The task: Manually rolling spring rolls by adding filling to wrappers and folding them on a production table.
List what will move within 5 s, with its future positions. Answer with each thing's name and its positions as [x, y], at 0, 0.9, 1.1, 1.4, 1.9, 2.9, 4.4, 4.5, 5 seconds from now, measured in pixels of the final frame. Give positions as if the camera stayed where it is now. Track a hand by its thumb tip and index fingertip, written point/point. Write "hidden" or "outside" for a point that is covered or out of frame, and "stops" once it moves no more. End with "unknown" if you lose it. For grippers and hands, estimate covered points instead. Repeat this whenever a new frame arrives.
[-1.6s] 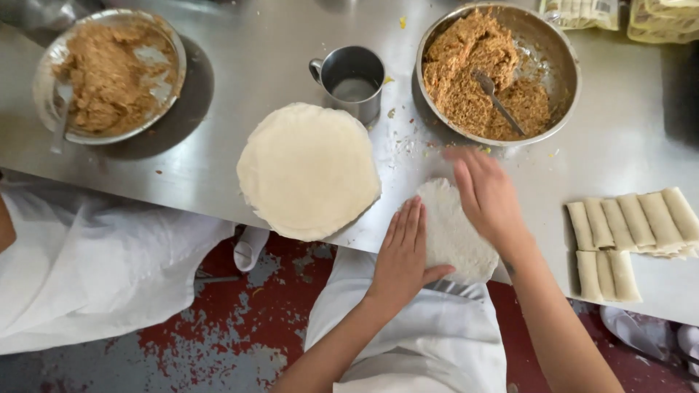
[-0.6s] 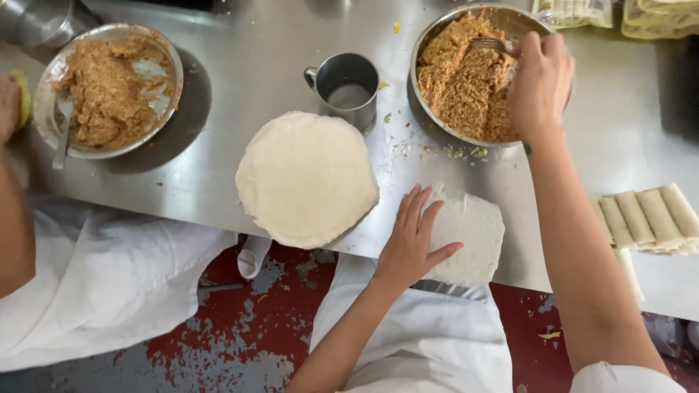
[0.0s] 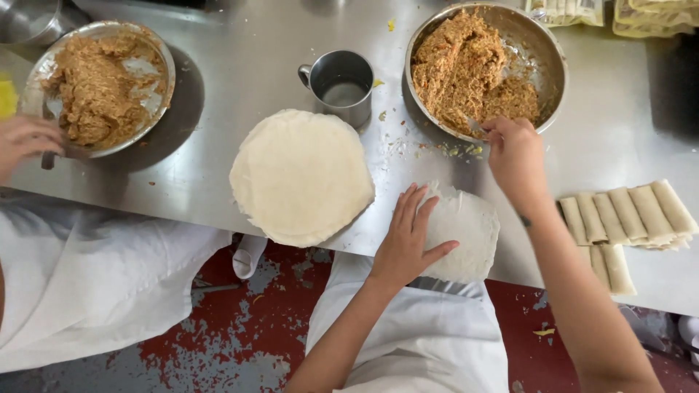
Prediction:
metal fork: [483, 131] [466, 134] [492, 227] [471, 254] [495, 114] [471, 257] [486, 110] stops
left hand: [461, 244]/[437, 199] [450, 252]/[436, 208] [424, 281]/[422, 224] [424, 279]/[429, 228] [412, 273]/[429, 229] [432, 286]/[434, 239] [425, 228]/[417, 215] [414, 231]/[388, 207] [442, 247]/[438, 242]
right hand: [492, 136]/[484, 130] [478, 146]/[464, 128] [501, 240]/[498, 222] [490, 262]/[485, 258] [518, 120]/[486, 117] [479, 260]/[472, 257] [462, 236]/[464, 236] [472, 239]/[493, 230] [458, 245]/[465, 234]

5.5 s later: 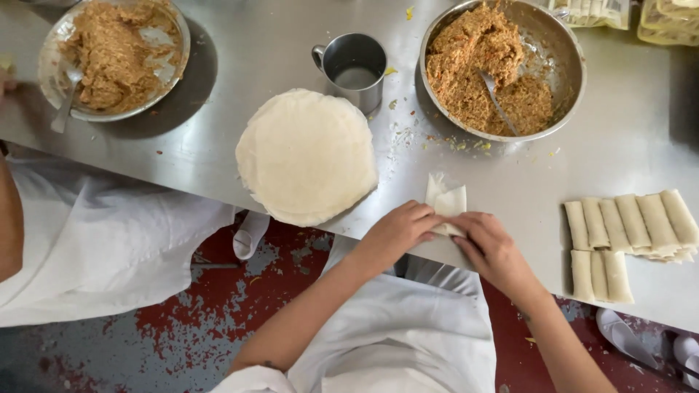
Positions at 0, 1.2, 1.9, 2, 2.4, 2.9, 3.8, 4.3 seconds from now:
thin white spring roll wrapper: [446, 216] [451, 177] [450, 246] [451, 246] [474, 300] [602, 280] stops
thin white spring roll wrapper: hidden hidden hidden hidden hidden [311, 159] [408, 274] [453, 227]
left hand: [437, 233]/[441, 219] [447, 178]/[445, 176] [442, 250]/[446, 229] [439, 253]/[452, 231] [458, 305]/[470, 252] [347, 215]/[345, 187] [400, 272]/[400, 247] [423, 202]/[431, 177]
right hand: [452, 237]/[447, 221] [461, 180]/[454, 172] [453, 254]/[461, 226] [451, 257]/[457, 228] [476, 319]/[490, 268] [592, 273]/[642, 272] [434, 292]/[447, 264] [484, 208]/[488, 192]

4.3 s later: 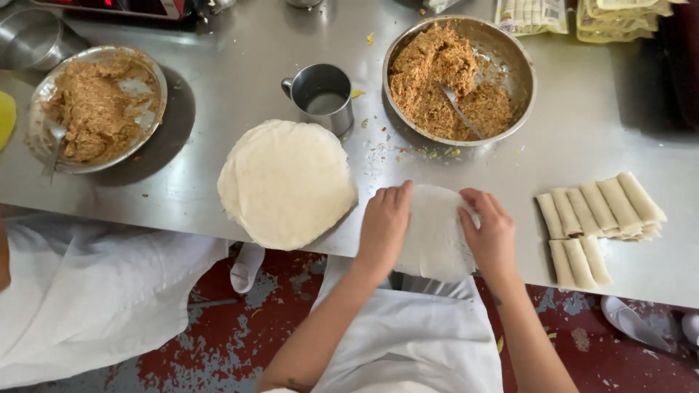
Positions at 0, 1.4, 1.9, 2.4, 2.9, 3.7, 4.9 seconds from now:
metal fork: [461, 112] [461, 112] [461, 112] [473, 89] [443, 91] [463, 161] [482, 218]
thin white spring roll wrapper: [435, 231] [417, 232] [434, 229] [428, 232] stops
left hand: [405, 211]/[409, 187] [439, 281]/[416, 221] [430, 271]/[394, 218] [440, 260]/[435, 218] [439, 260]/[434, 226] [422, 268]/[421, 222] [404, 268]/[405, 250]
right hand: [463, 210]/[463, 194] [340, 86]/[345, 93] [394, 272]/[389, 208] [491, 115]/[490, 97] [460, 102]/[439, 94] [474, 172]/[468, 156] [491, 226]/[499, 231]

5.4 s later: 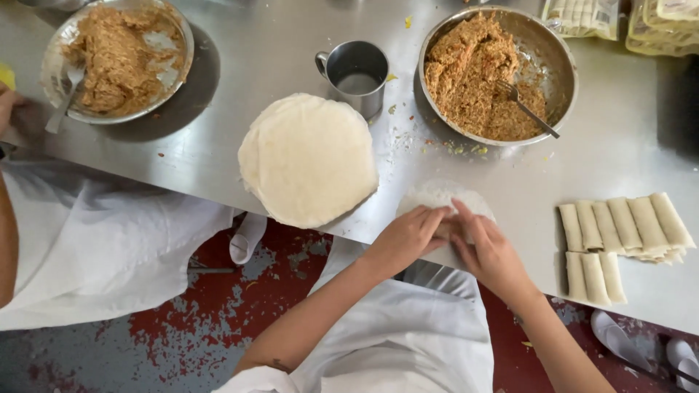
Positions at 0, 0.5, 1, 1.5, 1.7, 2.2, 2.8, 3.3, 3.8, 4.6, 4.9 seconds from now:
thin white spring roll wrapper: [446, 214] [444, 220] [444, 219] [446, 213] [443, 211] [446, 211] [449, 201] [447, 190] [446, 190] [471, 274] [620, 282]
left hand: [444, 241]/[447, 214] [420, 226]/[420, 223] [424, 219]/[409, 194] [438, 237]/[437, 226] [449, 244]/[443, 230] [437, 233]/[443, 215] [439, 198]/[440, 196] [436, 186]/[439, 183] [440, 192]/[437, 190] [451, 266]/[462, 260] [444, 254]/[458, 247]
right hand: [451, 236]/[452, 200] [479, 237]/[464, 229] [467, 228]/[474, 231] [463, 236]/[483, 228] [456, 236]/[455, 230] [459, 238]/[450, 221] [462, 199]/[462, 196] [465, 188]/[459, 185] [453, 198]/[450, 187] [468, 288]/[471, 244] [609, 291]/[673, 281]

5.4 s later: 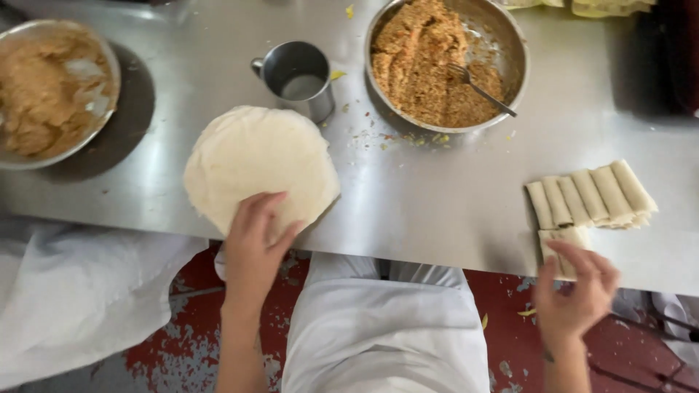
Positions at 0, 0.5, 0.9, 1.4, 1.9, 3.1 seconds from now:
small stack of round wrappers: [262, 170] [257, 164] [253, 163] [22, 139] [365, 250] [402, 216]
left hand: [301, 224]/[285, 198] [305, 199]/[298, 185] [280, 195]/[279, 188] [20, 130]/outside [346, 228]/[320, 239] [435, 260]/[428, 265]
right hand: [555, 250]/[558, 245] [351, 212]/[349, 184] [347, 187]/[333, 170] [298, 199]/[296, 164] [419, 242]/[415, 244] [447, 269]/[446, 244]

